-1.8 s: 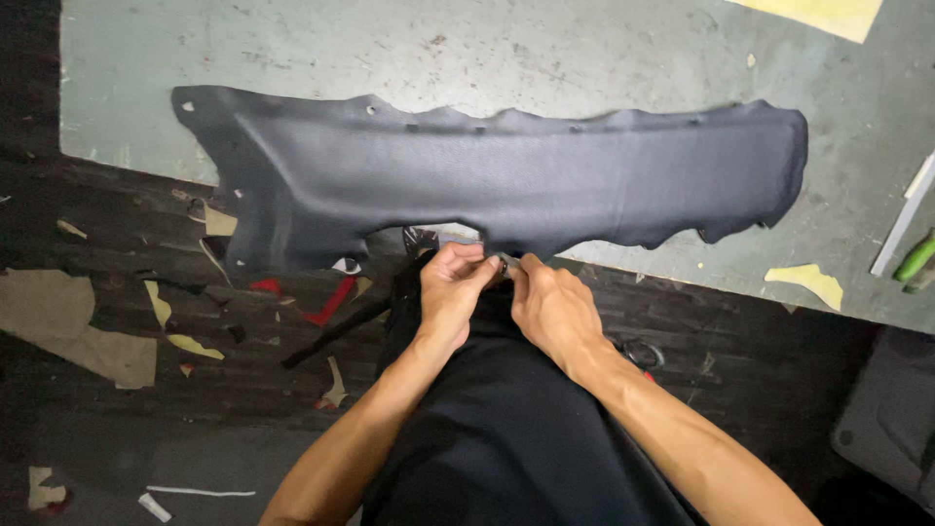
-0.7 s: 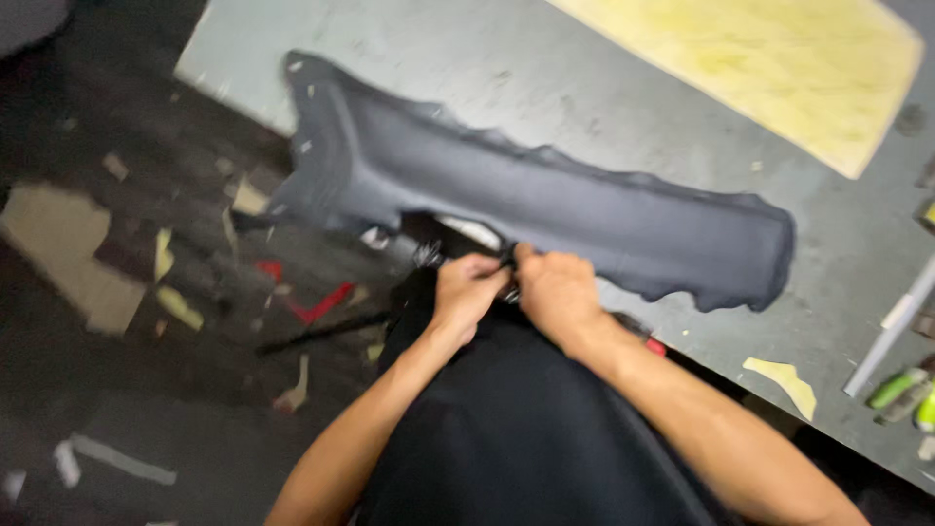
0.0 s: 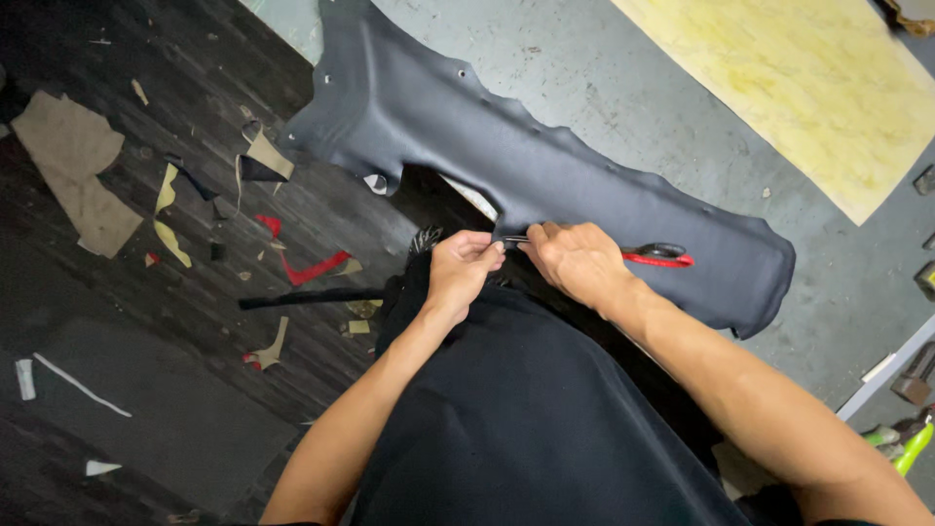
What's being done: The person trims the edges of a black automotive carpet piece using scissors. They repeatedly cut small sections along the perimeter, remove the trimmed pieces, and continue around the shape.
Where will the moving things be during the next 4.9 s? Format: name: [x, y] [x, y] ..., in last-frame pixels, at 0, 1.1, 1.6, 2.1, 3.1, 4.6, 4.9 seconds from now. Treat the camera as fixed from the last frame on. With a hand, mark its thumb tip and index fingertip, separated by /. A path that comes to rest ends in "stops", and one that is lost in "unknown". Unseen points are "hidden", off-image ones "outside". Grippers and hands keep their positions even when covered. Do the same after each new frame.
scissors with red and black handles: [606, 250] [595, 287] [594, 279] [597, 287] [567, 318] [553, 317] [559, 319]
left hand: [499, 247]/[497, 241] [489, 243]/[507, 230] [506, 241]/[508, 233] [508, 243]/[514, 231] [510, 247]/[514, 235] [508, 246]/[502, 236] [512, 243]/[505, 241]
right hand: [525, 250]/[544, 245] [520, 251]/[535, 253] [519, 256]/[540, 256] [524, 253]/[536, 262] [520, 272]/[530, 279] stops

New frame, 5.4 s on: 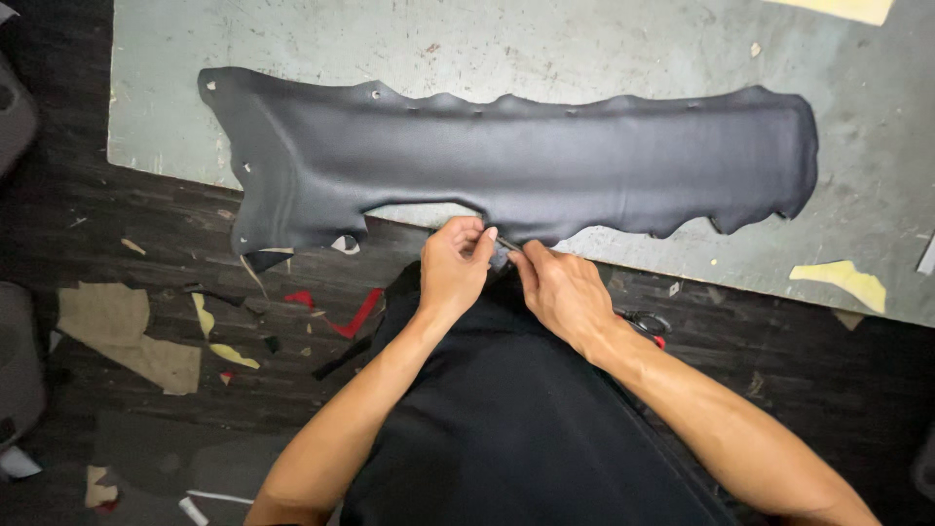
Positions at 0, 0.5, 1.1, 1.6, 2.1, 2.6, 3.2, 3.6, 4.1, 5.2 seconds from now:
black leather-covered automotive panel: [494, 161] [492, 149] [495, 136] [493, 129] [496, 121] [495, 123] [537, 147] [549, 147] [542, 143] [536, 138]
scissors with red and black handles: [584, 291] [603, 241] [609, 219] [596, 190] [580, 139] [579, 146] [720, 258] [765, 256] [734, 250] [712, 248]
left hand: [493, 231]/[485, 228] [488, 223]/[484, 215] [489, 212]/[485, 205] [486, 210]/[482, 201] [484, 206]/[481, 197] [483, 206]/[478, 200] [540, 261]/[530, 261] [589, 238]/[587, 233] [580, 225]/[572, 222] [581, 214]/[582, 223]
right hand: [515, 257]/[532, 265] [521, 233]/[537, 224] [521, 222]/[532, 208] [513, 216]/[533, 204] [506, 208]/[523, 189] [511, 223]/[526, 204] [654, 251]/[654, 246] [700, 245]/[697, 242] [679, 244]/[674, 243] [645, 221]/[639, 215]

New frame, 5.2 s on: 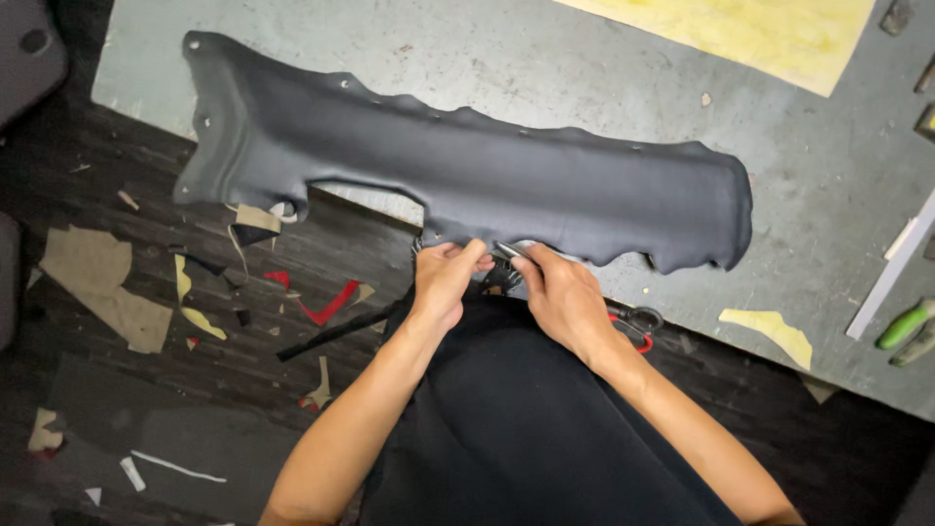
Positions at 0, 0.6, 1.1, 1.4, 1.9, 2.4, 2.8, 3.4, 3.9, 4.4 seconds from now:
black leather-covered automotive panel: [446, 164] [444, 158] [451, 144] [448, 149] [450, 150] [446, 149] [449, 148] [446, 146] [442, 153] [438, 152]
scissors with red and black handles: [581, 295] [574, 289] [570, 288] [561, 297] [555, 296] [548, 297] [543, 293] [553, 294] [554, 289] [558, 284]
right hand: [517, 260]/[520, 252] [501, 252]/[512, 244] [502, 243]/[510, 247] [500, 248]/[508, 253] [498, 246]/[517, 246] [495, 244]/[510, 246] [495, 246]/[505, 244] stops

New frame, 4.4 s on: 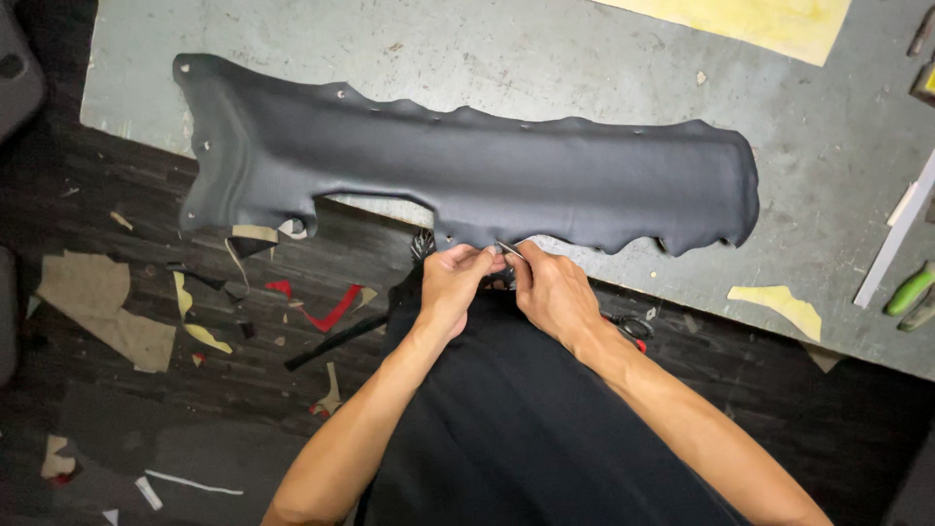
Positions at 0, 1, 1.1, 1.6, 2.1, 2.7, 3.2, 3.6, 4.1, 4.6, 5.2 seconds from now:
black leather-covered automotive panel: [450, 167] [476, 143] [482, 142] [485, 151] [505, 177] [491, 177] stops
scissors with red and black handles: [579, 295] [623, 206] [628, 192] [632, 190] [630, 277] [614, 288] [617, 274] [607, 289] [598, 299] [629, 334] [770, 276]
left hand: [492, 251]/[497, 253] [515, 232]/[521, 234] [519, 231]/[525, 233] [525, 239]/[529, 243] [522, 251]/[514, 248] [519, 260]/[522, 250] [518, 258]/[523, 248] [520, 253]/[523, 241] [521, 255]/[522, 244] [542, 267]/[526, 263] [596, 270]/[598, 241]
right hand: [514, 260]/[519, 262] [540, 229]/[550, 219] [545, 227]/[553, 215] [553, 237]/[563, 221] [562, 261]/[571, 258] [548, 269]/[552, 262] [543, 262]/[554, 261] [543, 264]/[548, 261] [537, 268]/[546, 268] [606, 274]/[607, 271] [788, 212]/[808, 203]

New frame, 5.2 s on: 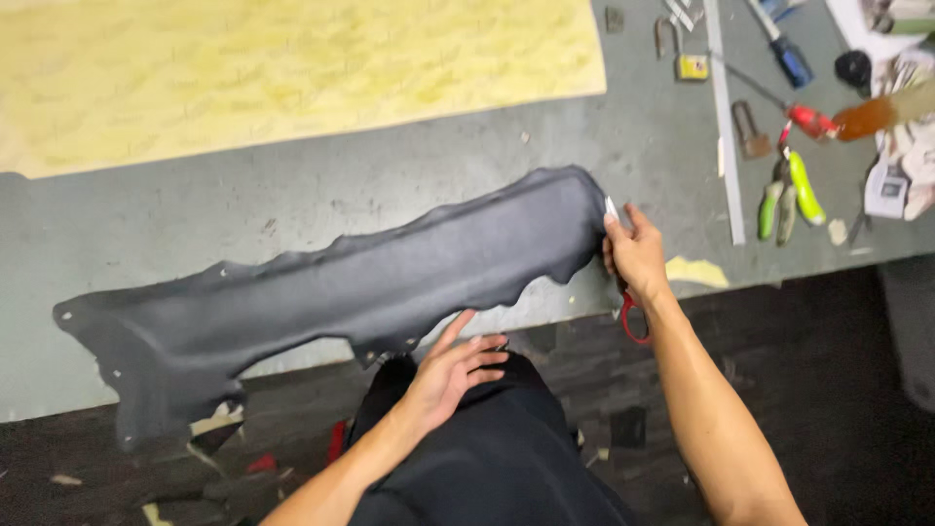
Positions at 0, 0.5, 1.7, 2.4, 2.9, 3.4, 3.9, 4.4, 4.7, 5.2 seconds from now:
black leather-covered automotive panel: [351, 289] [351, 274] [350, 271] [327, 276] [304, 280] [305, 281] [313, 273] [303, 271] stops
scissors with red and black handles: [625, 272] [668, 289] [671, 310] [636, 326] [559, 340] [549, 336] [550, 338] [527, 339] [528, 333] [548, 318]
left hand: [471, 338]/[471, 307] [484, 317]/[477, 315] [491, 326]/[493, 331] [490, 313]/[489, 316] [473, 312]/[477, 315] [473, 306]/[475, 304] [480, 306]/[476, 318] [471, 303]/[473, 315] stops
right hand: [606, 218]/[623, 202] [636, 234]/[632, 241] [637, 267]/[635, 280] [587, 289]/[577, 295] [501, 319]/[504, 314] [488, 310]/[495, 309] [494, 304]/[500, 312] [481, 297]/[495, 296] [477, 297]/[488, 291] [487, 298]/[498, 293]

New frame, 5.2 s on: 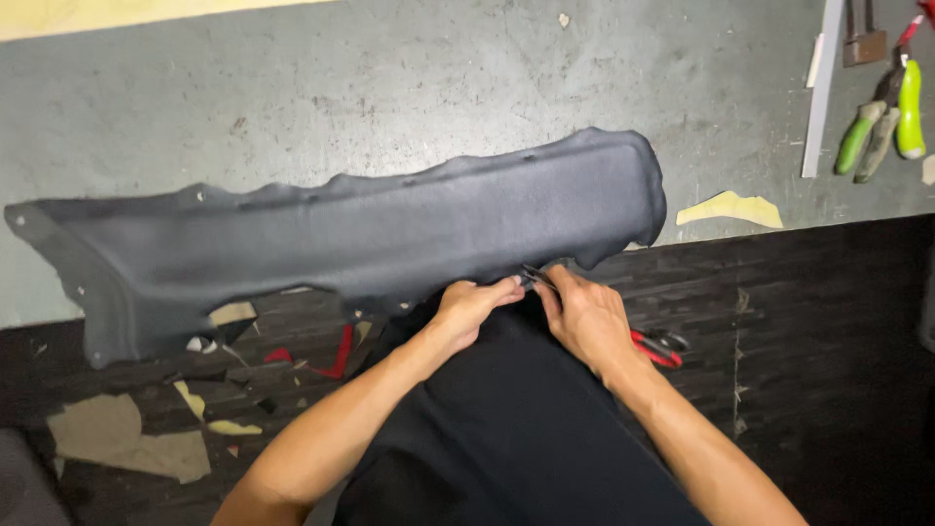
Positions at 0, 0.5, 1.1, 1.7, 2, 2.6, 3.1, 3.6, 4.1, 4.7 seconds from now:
black leather-covered automotive panel: [329, 243] [334, 245] [337, 230] [359, 233] [377, 227] [384, 218] [388, 217] [381, 213] [361, 232] [354, 238]
scissors with red and black handles: [606, 314] [607, 302] [630, 297] [632, 282] [627, 270] [615, 242] [607, 231] [639, 287] [620, 351] [640, 394]
left hand: [515, 280]/[517, 286] [517, 286]/[518, 284] [518, 294]/[516, 295] [510, 316]/[493, 313] [539, 309]/[524, 310] [538, 302]/[528, 306] [534, 307]/[527, 305] [530, 304]/[526, 302] [531, 327]/[527, 323] [538, 351]/[527, 334]
right hand: [539, 287]/[551, 282] [545, 291]/[552, 285] [552, 302]/[563, 295] [559, 309]/[559, 291] [559, 304]/[557, 285] [556, 293]/[549, 275] [550, 294]/[557, 277] [575, 313]/[579, 298] [560, 343]/[565, 335] [590, 359]/[588, 352]

